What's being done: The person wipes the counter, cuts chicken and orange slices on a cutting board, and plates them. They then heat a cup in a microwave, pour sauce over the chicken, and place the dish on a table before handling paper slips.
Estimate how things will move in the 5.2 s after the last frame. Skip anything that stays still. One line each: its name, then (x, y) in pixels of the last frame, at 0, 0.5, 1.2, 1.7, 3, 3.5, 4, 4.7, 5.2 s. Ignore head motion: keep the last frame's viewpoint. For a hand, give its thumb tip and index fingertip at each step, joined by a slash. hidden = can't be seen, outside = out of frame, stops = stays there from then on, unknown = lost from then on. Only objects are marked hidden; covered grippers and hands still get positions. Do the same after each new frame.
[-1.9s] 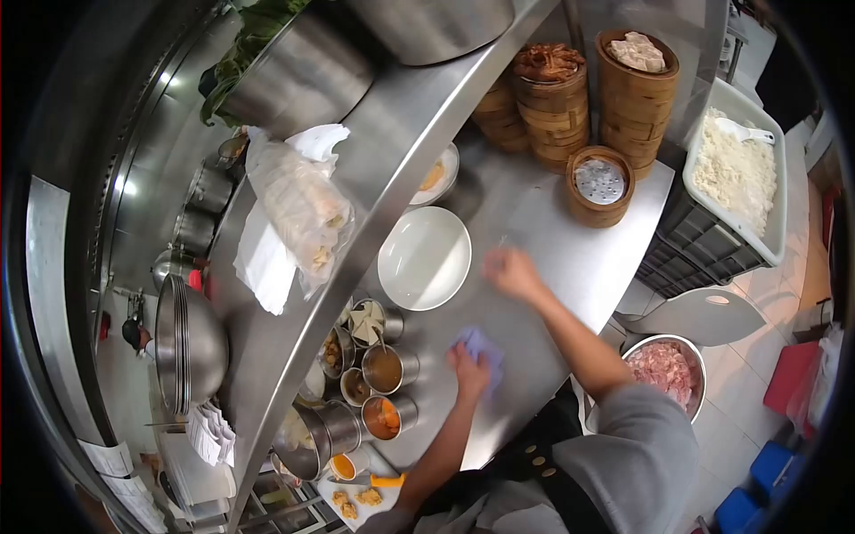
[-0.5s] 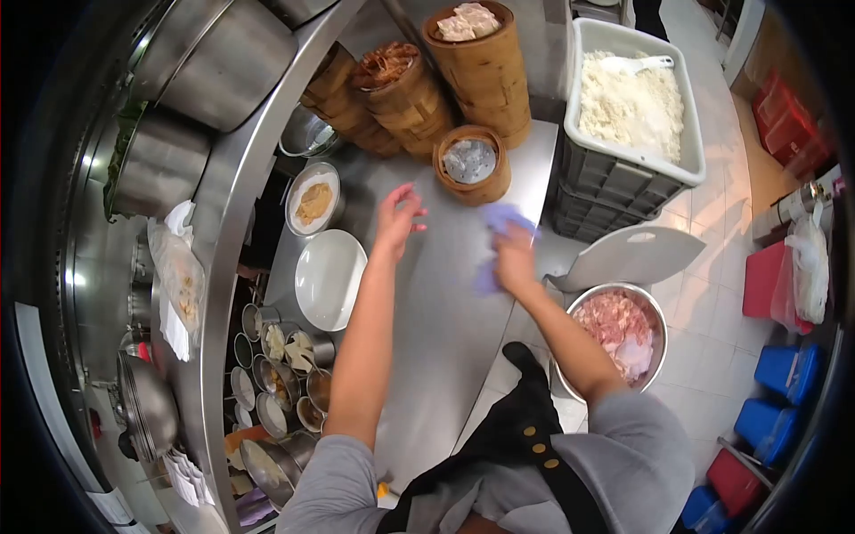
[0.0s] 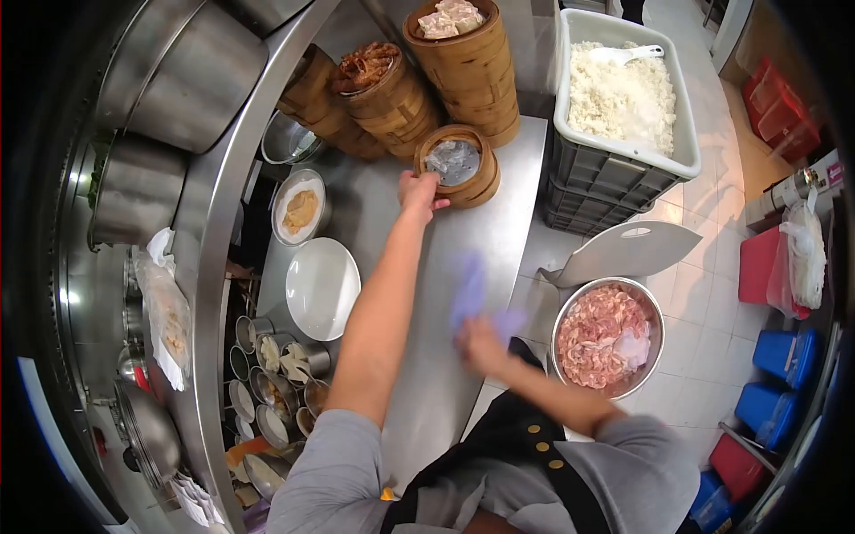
purple cloth: (478, 304) (513, 231) (438, 318) (417, 474) (450, 523) (497, 310) (486, 377) (478, 333) (475, 339)
white square plate: hidden hidden hidden hidden hidden (484, 263) (484, 263) (484, 250) (508, 288)
left hand: (436, 169)/(421, 166) (439, 174)/(425, 168) (435, 393)/(435, 380) outside (435, 524)/(433, 508) (509, 326)/(504, 303) (478, 379)/(467, 376) (459, 315)/(468, 312) (447, 322)/(446, 324)
right hand: (468, 339)/(460, 327) (520, 236)/(513, 220) (433, 291)/(430, 275) (415, 464)/(402, 462) (468, 516)/(454, 507) (500, 364)/(499, 355) (504, 335)/(502, 332) (476, 268)/(484, 259) (485, 267)/(490, 257)

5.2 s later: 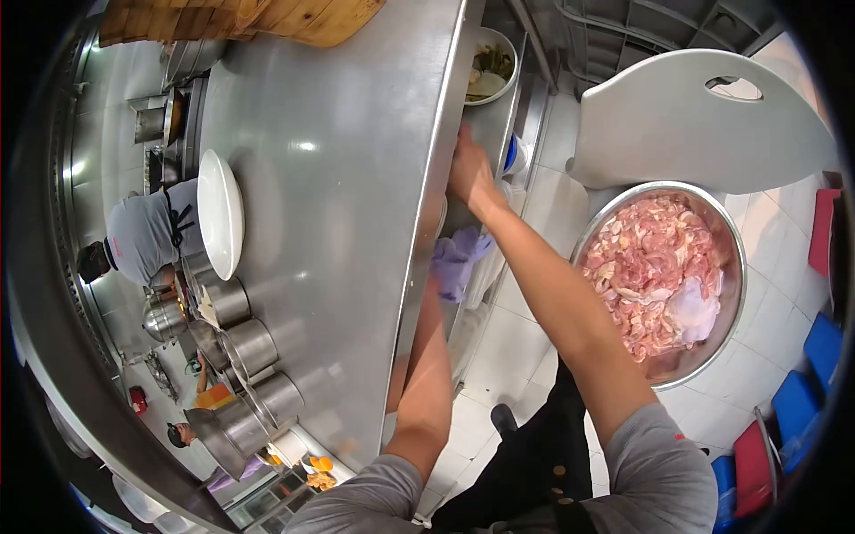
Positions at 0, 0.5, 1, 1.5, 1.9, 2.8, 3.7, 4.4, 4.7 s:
purple cloth: (460, 263) (468, 262) (488, 470) (397, 474) (391, 506) (335, 452) (309, 143) (308, 344) (308, 344)
white square plate: (482, 188) (522, 281) (356, 408) (305, 403) (305, 402) (305, 402) (305, 402) (297, 409) (307, 392)
white square plate: hidden hidden (487, 429) (340, 445) (317, 440) stops
left hand: (415, 238)/(418, 240) (427, 240)/(431, 236) (464, 445)/(470, 438) (359, 470)/(364, 474) (344, 502)/(355, 496) (338, 456)/(342, 450) (451, 523)/(457, 518) (371, 526)/(368, 523) (334, 488)/(321, 487)
right hand: (448, 153)/(457, 136) (562, 313)/(577, 283) (412, 427)/(397, 392) (309, 395)/(309, 377) (367, 491)/(366, 464) (310, 458)/(310, 447) (312, 213)/(295, 185) (291, 485)/(279, 480) (327, 475)/(313, 468)

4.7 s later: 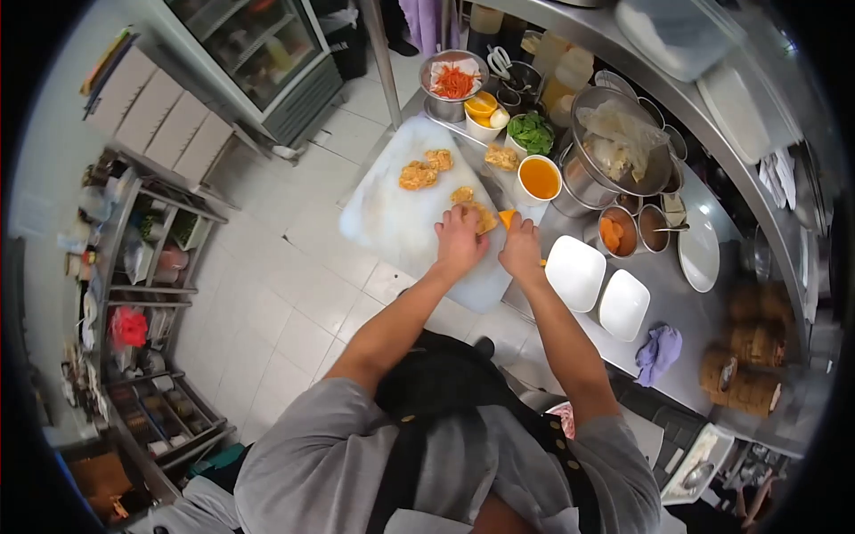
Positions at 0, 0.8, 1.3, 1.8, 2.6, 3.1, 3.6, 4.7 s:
knife with orange handle: (501, 207) (490, 278) (466, 256) (459, 258) (598, 342) (524, 302) (499, 290) (593, 319)
fried chicken piece: (482, 218) (452, 252) (451, 254) (457, 248) (570, 272) stops
small fried chicken piece: (462, 195) (462, 195) (462, 195) (462, 195) (462, 195) (463, 245) (464, 248) hidden
left hand: (479, 236)/(474, 211) (450, 268)/(440, 249) (449, 270)/(438, 249) (449, 267)/(442, 247) (523, 254)/(548, 230) (454, 251)/(465, 237) (461, 248)/(463, 238) (509, 248)/(520, 242)
right hand: (508, 242)/(514, 220) (516, 317)/(529, 308) (487, 289)/(502, 282) (488, 299)/(499, 289) (578, 391)/(584, 393) (535, 351)/(548, 346) (521, 337)/(536, 332) (580, 373)/(588, 373)

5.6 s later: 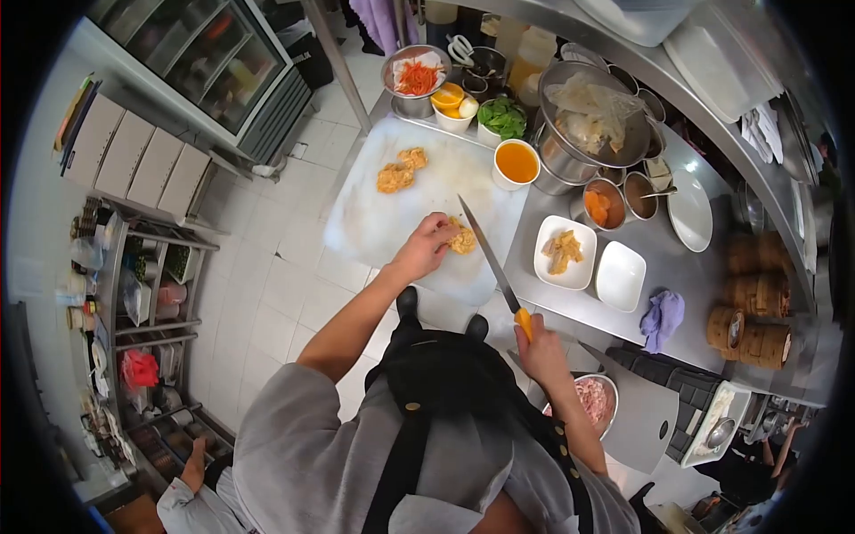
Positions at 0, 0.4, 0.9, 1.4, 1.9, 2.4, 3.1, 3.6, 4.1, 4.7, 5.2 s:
knife with orange handle: (500, 274) (497, 273) (487, 258) (481, 259) (466, 244) (467, 247) (449, 243) (491, 247) (603, 319) (511, 293) (421, 245)
fried chicken piece: (461, 240) (460, 235) (457, 235) (459, 241) (455, 242) (453, 242) (451, 239) (455, 239) (512, 241) hidden hidden
large fried chicken piece: (394, 178) (394, 178) (394, 178) (394, 178) (394, 178) (394, 178) (394, 178) (394, 178) (394, 178) (401, 174) (393, 224)
left hand: (447, 246)/(457, 228) (451, 243)/(453, 224) (448, 241)/(449, 223) (448, 246)/(450, 227) (446, 245)/(446, 230) (443, 251)/(443, 238) (440, 246)/(437, 235) (443, 246)/(449, 219) (495, 250)/(523, 234) (403, 188)/(389, 158) (380, 234)/(371, 210)
right hand: (519, 325)/(533, 320) (521, 322)/(537, 312) (508, 299)/(522, 289) (510, 304)/(524, 295) (495, 286)/(509, 277) (497, 288)/(510, 277) (485, 284)/(497, 273) (516, 297)/(528, 287) (586, 376)/(593, 379) (527, 342)/(539, 340) (431, 294)/(449, 291)

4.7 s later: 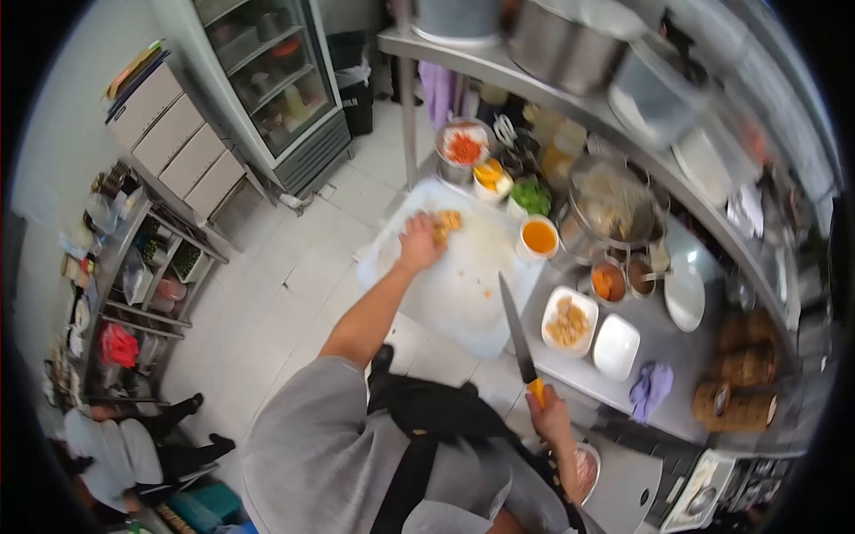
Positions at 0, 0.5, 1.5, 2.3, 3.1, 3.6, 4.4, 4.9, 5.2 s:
knife with orange handle: (521, 347) (456, 299) (443, 291) (433, 270) (426, 260) (515, 374) (493, 311) (460, 293) (449, 277)
large fried chicken piece: (437, 231) (422, 273) (423, 272) (423, 272) (426, 272) (480, 292) hidden hidden hidden
fried chicken piece: (452, 220) (452, 220) (452, 220) (452, 220) (452, 220) (452, 220) (445, 253) (431, 267) (430, 268)
left hand: (438, 244)/(431, 214) (412, 280)/(409, 256) (411, 274)/(408, 257) (408, 275)/(409, 258) (406, 277)/(409, 256) (472, 296)/(498, 286) (433, 259)/(439, 239) (430, 273)/(426, 258) (429, 272)/(424, 260)
right hand: (531, 392)/(541, 392) (451, 338)/(468, 338) (449, 329)/(464, 323) (440, 315)/(454, 307) (431, 301)/(445, 293) (490, 411)/(499, 416) (492, 356)/(505, 355) (469, 331)/(484, 325) (457, 310)/(472, 301)

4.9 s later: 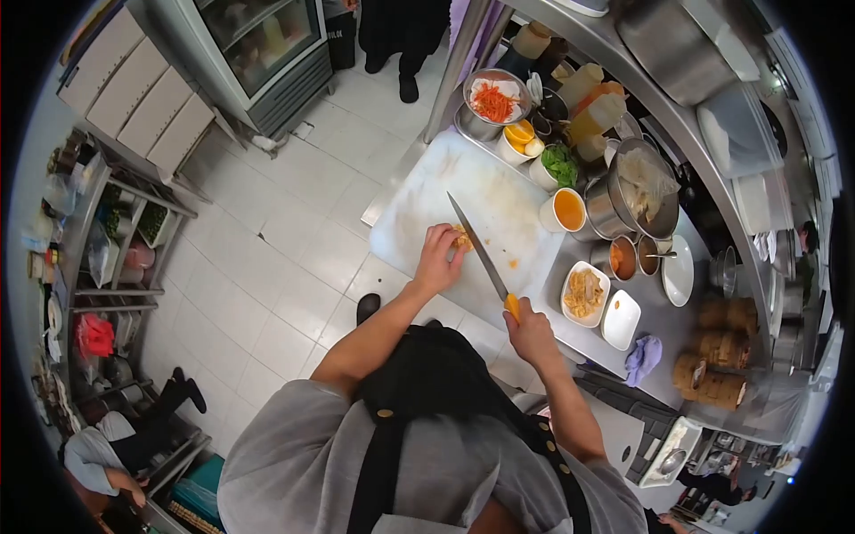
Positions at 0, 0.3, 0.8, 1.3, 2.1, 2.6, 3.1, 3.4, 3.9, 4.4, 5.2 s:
knife with orange handle: (489, 266) (474, 246) (477, 243) (473, 275) (455, 255) (530, 293) (514, 210) stops
fried chicken piece: (461, 238) (459, 238) (455, 241) (445, 246) (445, 246) (481, 231) (491, 242) (596, 295) (588, 307) hidden hidden
left hand: (461, 245)/(459, 230) (460, 244)/(457, 232) (452, 248)/(450, 237) (445, 253)/(444, 238) (442, 254)/(442, 243) (457, 242)/(489, 216) (482, 252)/(513, 240) (575, 304)/(604, 301) (586, 315)/(603, 299) (579, 302)/(599, 292) (565, 293)/(561, 277)
right hand: (507, 312)/(521, 306) (493, 288)/(506, 278) (492, 286)/(505, 278) (494, 320)/(508, 314) (479, 297)/(490, 289) (528, 343)/(540, 339) (540, 267)/(560, 253) (578, 333)/(596, 330) (618, 306)/(624, 302) (594, 312)/(599, 307) (637, 334)/(636, 326)

